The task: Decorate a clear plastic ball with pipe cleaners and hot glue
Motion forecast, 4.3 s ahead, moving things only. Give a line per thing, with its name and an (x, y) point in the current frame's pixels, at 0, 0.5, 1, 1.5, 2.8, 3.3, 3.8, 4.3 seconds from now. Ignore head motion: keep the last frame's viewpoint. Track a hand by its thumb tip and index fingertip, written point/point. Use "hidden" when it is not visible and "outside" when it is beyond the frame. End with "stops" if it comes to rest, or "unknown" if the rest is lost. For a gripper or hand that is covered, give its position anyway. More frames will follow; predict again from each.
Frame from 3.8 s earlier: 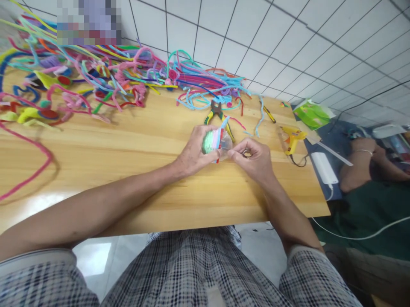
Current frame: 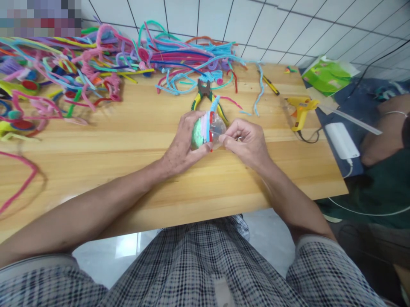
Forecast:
clear plastic ball wrapped in pipe cleaners: (209, 131) (209, 131) (204, 124) (206, 126) (207, 131) stops
small metal scissors: (227, 136) (227, 136) (252, 124) (258, 111) (254, 124) stops
left hand: (213, 149)/(208, 115) (216, 157)/(205, 114) (212, 151)/(193, 106) (215, 150)/(194, 107) (202, 141)/(198, 114) stops
right hand: (220, 137)/(228, 142) (218, 136)/(228, 141) (243, 111)/(248, 120) (242, 112)/(251, 108) (206, 148)/(215, 122) stops

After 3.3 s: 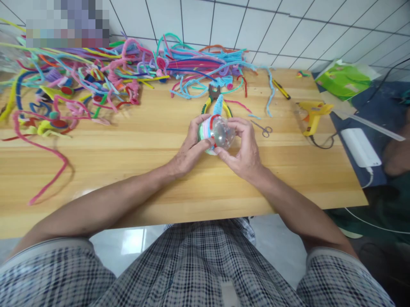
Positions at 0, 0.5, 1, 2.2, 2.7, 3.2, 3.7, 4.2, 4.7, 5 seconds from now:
left hand: (212, 143)/(210, 117) (212, 144)/(209, 117) (214, 143)/(210, 118) (200, 114)/(217, 113) (197, 116)/(215, 115) (200, 118)/(217, 120) (201, 118)/(217, 119) (201, 117)/(216, 118) (202, 117)/(204, 116) (199, 121)/(197, 116)
right hand: (214, 149)/(225, 125) (213, 151)/(225, 125) (214, 150)/(226, 126) (242, 137)/(249, 112) (228, 141)/(229, 128) (225, 143)/(219, 138) (225, 143)/(221, 137) (225, 144)/(220, 140) (224, 139)/(229, 147) (222, 141)/(229, 149)

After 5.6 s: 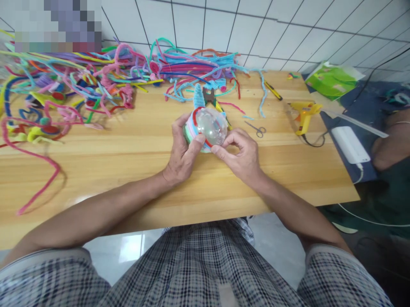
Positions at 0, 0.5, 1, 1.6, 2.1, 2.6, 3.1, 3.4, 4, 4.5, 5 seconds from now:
clear plastic ball wrapped in pipe cleaners: (206, 129) (208, 129) (206, 125) (209, 128) (208, 125) (205, 123) (213, 136) (217, 139) (221, 144) (223, 145) (218, 144)
left hand: (200, 143)/(191, 115) (207, 150)/(194, 117) unknown
right hand: (209, 146)/(224, 152) (209, 147)/(226, 153) (213, 145)/(224, 146) (211, 153)/(227, 117) (211, 149)/(223, 131) (220, 142)/(224, 130) (238, 132)/(223, 127) (243, 128)/(223, 128) (228, 129)/(227, 133) (231, 125)/(233, 135) (236, 119)/(231, 134)

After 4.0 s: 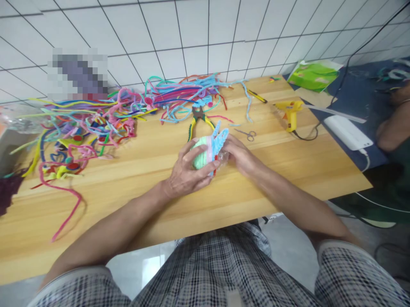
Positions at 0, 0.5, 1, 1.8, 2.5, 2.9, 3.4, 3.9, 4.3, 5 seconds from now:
clear plastic ball wrapped in pipe cleaners: (210, 155) (212, 156) (207, 156) (203, 157) (200, 145) (199, 146) (202, 148) stops
left hand: (212, 174)/(216, 164) (213, 174)/(217, 168) (209, 176)/(212, 165) (206, 177)/(204, 171) (202, 162)/(192, 137) (200, 156)/(191, 135) stops
right hand: (213, 142)/(215, 145) (214, 138)/(221, 145) (216, 133)/(219, 145) (223, 141)/(210, 138) (210, 147)/(208, 136) (200, 163)/(208, 136) (199, 163)/(211, 140) (198, 165)/(209, 142) (199, 166)/(209, 143) (203, 167)/(213, 142)

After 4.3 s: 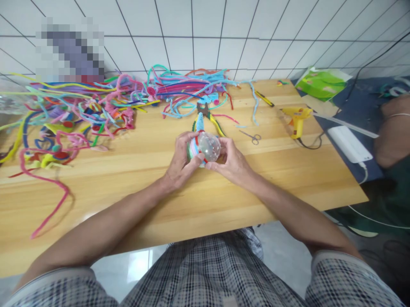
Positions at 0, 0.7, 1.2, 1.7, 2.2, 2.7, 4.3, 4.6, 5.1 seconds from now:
left hand: (202, 156)/(198, 135) (204, 157)/(200, 134) (203, 157)/(200, 135) (204, 159)/(201, 133) (204, 159)/(200, 134) (213, 152)/(211, 133) (209, 152)/(207, 133) (203, 153)/(200, 133) (202, 154)/(199, 133)

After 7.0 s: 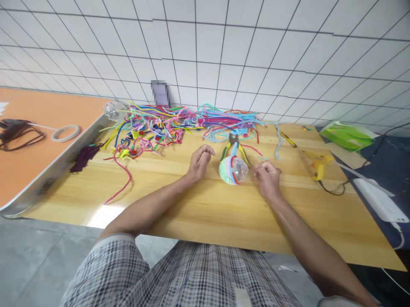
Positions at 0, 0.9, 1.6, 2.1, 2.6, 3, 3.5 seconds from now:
short red pipe cleaner with yellow piece: (110, 158) (110, 158) (105, 150) (100, 145) (204, 115) (242, 133) (238, 139)
left hand: (210, 153)/(212, 157) (218, 138)/(223, 139) (111, 140)/(106, 139) (109, 142)/(98, 148) (204, 121)/(194, 129) (238, 138)/(227, 144) (241, 138)/(233, 139)
right hand: (254, 165)/(262, 174) (252, 158)/(253, 160) (246, 158)/(247, 162) (246, 159)/(247, 162) (256, 151)/(256, 155) (248, 134)/(250, 129) (243, 135)/(240, 135)

